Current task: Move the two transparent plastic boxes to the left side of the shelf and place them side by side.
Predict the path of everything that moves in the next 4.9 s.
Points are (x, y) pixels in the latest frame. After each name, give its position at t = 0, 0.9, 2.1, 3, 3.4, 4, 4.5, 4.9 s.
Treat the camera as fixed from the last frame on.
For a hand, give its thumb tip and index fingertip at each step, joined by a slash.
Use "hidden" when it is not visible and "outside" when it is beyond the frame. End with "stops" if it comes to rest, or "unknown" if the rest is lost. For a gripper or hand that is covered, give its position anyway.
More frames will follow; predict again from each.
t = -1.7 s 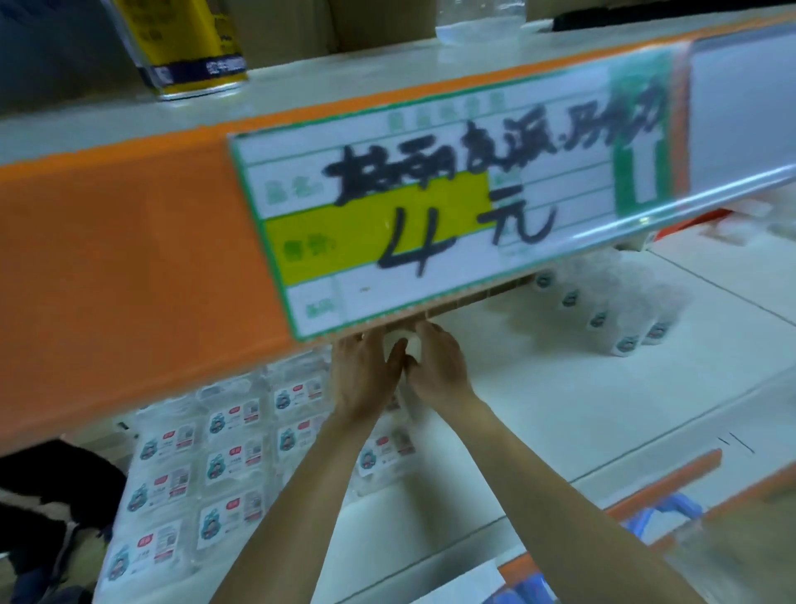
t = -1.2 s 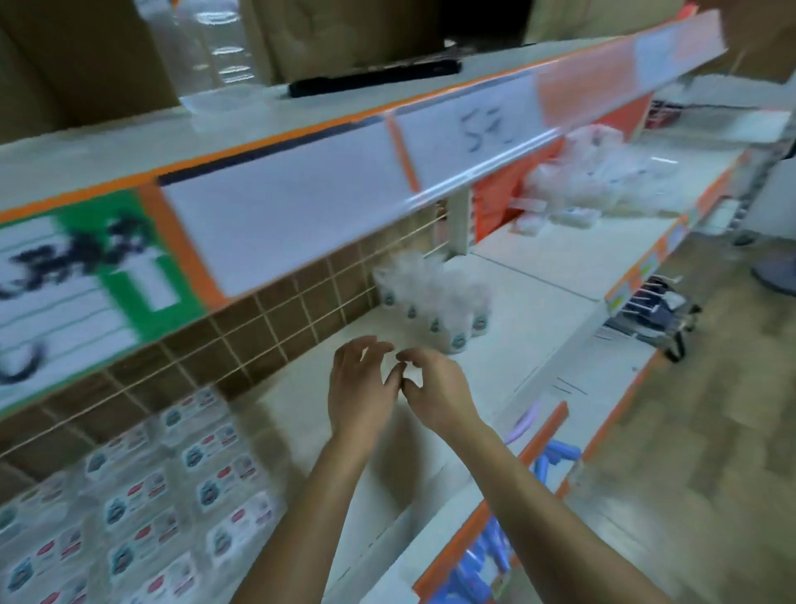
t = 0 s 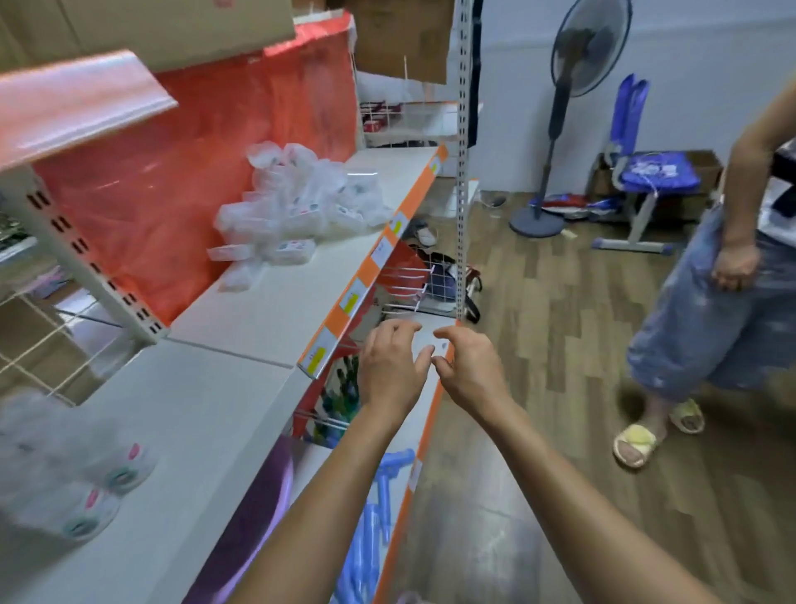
clear plastic box with label: (347, 218) (347, 218) (353, 217) (375, 197) (387, 191) (395, 200) (376, 253) (364, 285)
clear plastic box with label: (377, 215) (377, 215) (379, 211) (411, 187) (423, 176) (432, 201) (419, 240) (415, 269)
left hand: (427, 341)/(415, 322) (388, 243)/(367, 220) (366, 224)/(345, 215) (386, 208)/(358, 187) (394, 201)/(366, 179) (401, 212)/(372, 191) (386, 262)/(350, 240) (375, 294)/(334, 273)
right hand: (438, 352)/(436, 327) (404, 249)/(407, 234) (378, 221)/(377, 206) (420, 179)/(415, 182) (424, 182)/(425, 179) (433, 194)/(436, 190) (408, 261)/(408, 232) (410, 286)/(420, 262)

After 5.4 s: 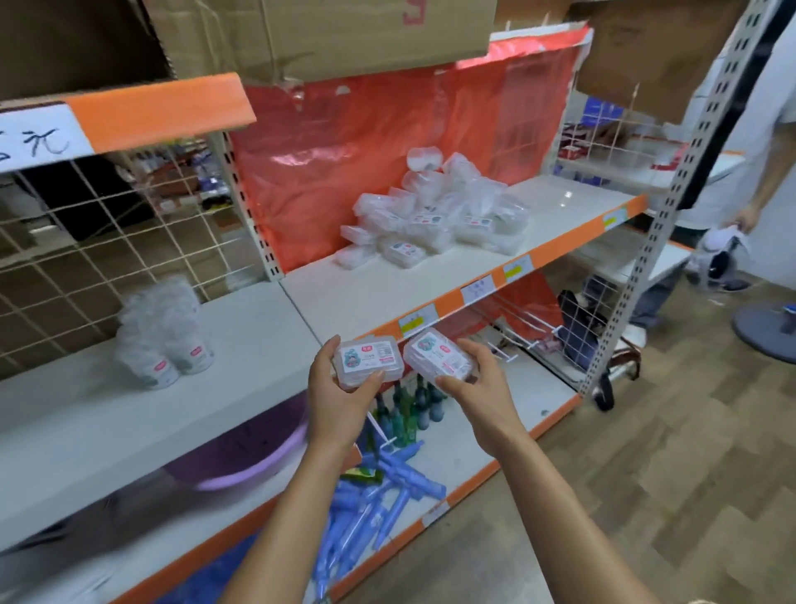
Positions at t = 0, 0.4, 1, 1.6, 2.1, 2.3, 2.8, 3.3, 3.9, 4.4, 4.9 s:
clear plastic box with label: (369, 360) (240, 413) outside outside outside outside outside outside outside outside outside
clear plastic box with label: (438, 357) (327, 399) (72, 539) outside outside outside outside outside outside outside outside
left hand: (375, 375)/(338, 338) (245, 434)/(193, 399) outside outside outside outside outside outside outside outside outside
right hand: (434, 379)/(450, 343) (332, 438)/(330, 373) (96, 577)/(87, 496) outside outside outside outside outside outside outside outside

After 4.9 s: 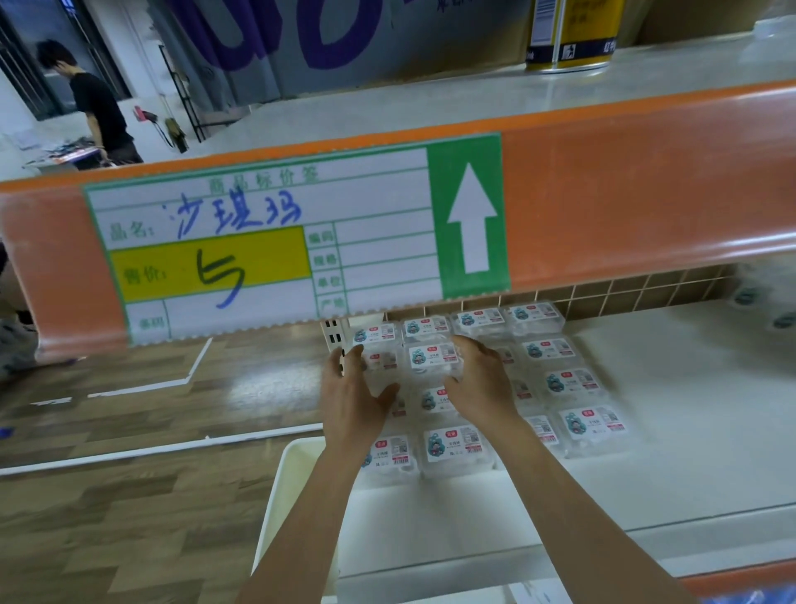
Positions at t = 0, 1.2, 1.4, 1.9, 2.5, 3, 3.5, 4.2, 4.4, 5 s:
left hand: (395, 387)/(358, 347) outside outside outside outside outside outside outside outside outside
right hand: (453, 373)/(456, 330) outside outside outside outside outside outside outside outside outside

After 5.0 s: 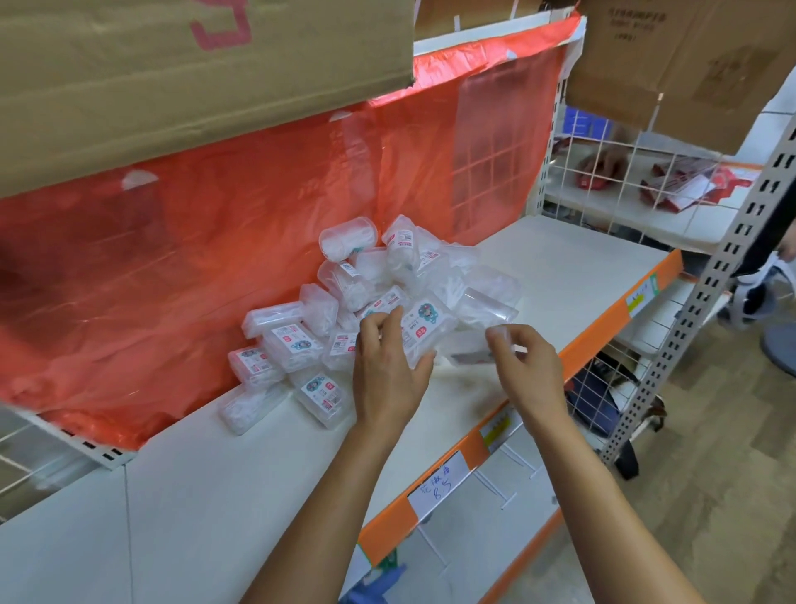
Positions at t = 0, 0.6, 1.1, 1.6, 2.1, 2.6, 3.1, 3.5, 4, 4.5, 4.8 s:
clear plastic box with label: (422, 325) (311, 377) (99, 526) outside outside hidden hidden outside outside outside outside
clear plastic box with label: (474, 345) (380, 373) (194, 492) outside outside hidden hidden outside outside hidden hidden
left hand: (429, 353)/(396, 308) (324, 407)/(277, 365) (109, 577)/(25, 540) outside unknown
right hand: (491, 327)/(490, 330) (413, 348)/(402, 371) (222, 505)/(210, 473) outside outside outside outside outside outside unknown

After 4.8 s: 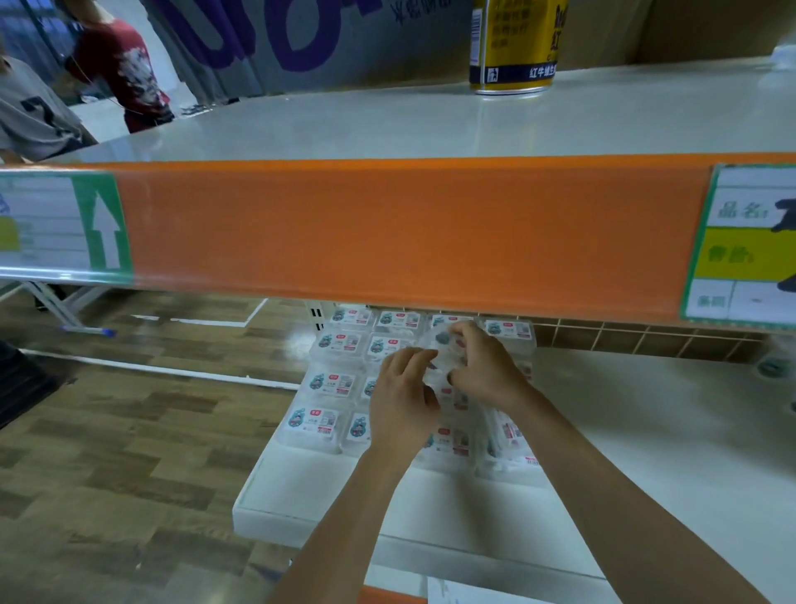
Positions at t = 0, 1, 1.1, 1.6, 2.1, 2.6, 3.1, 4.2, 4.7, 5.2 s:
clear plastic box with label: (446, 338) (441, 353) (442, 353) (448, 353) (448, 353) (448, 353) (448, 353) hidden hidden hidden
clear plastic box with label: (507, 432) hidden hidden (509, 428) (513, 398) (506, 364) (503, 362) hidden hidden hidden
left hand: (410, 387)/(432, 353) (411, 402)/(419, 374) (410, 402)/(417, 371) (461, 381)/(473, 366) (455, 391)/(473, 364) (458, 390)/(473, 367) (459, 392)/(476, 368) outside outside outside
right hand: (446, 372)/(449, 329) (463, 374)/(436, 334) (463, 374)/(437, 330) (492, 399)/(507, 369) (501, 415)/(516, 372) (517, 388)/(489, 355) (516, 387)/(490, 351) outside outside outside

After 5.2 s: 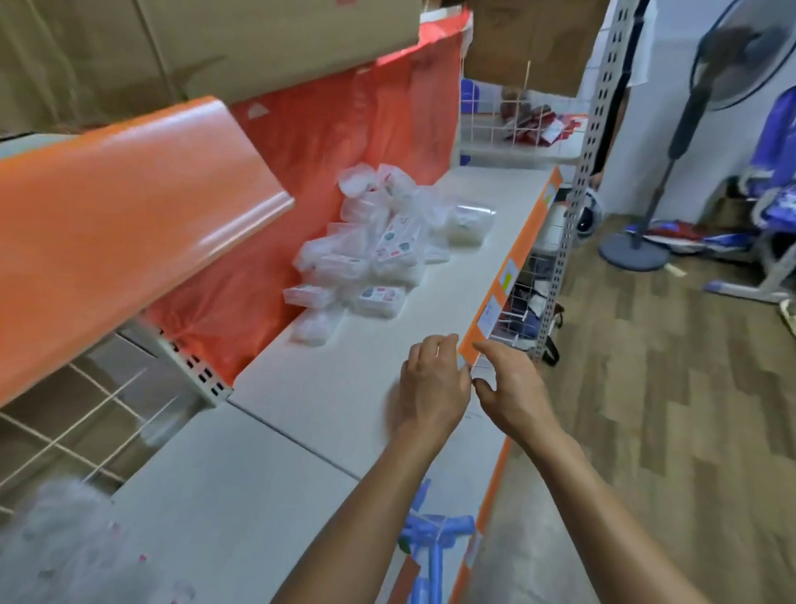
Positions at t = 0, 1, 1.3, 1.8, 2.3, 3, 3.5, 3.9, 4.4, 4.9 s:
clear plastic box with label: (378, 300) (385, 296) (389, 294) (396, 297) (388, 302) (375, 308) (361, 314) (311, 363) (160, 597) outside
clear plastic box with label: (396, 259) (396, 259) (395, 256) (403, 255) (399, 254) (391, 280) (392, 283) (345, 318) (235, 478) outside
left hand: (462, 369)/(452, 340) (407, 307)/(379, 295) (410, 296)/(379, 291) (410, 305)/(384, 297) (405, 308)/(366, 300) (395, 312)/(355, 303) (377, 322)/(333, 314) (327, 383)/(268, 376) outside outside
right hand: (479, 380)/(473, 342) (412, 270)/(404, 235) (412, 270)/(405, 241) (408, 278)/(415, 242) (416, 263)/(387, 234) (402, 289)/(384, 262) (408, 291)/(387, 257) (370, 334)/(341, 295) (273, 490)/(223, 436) outside

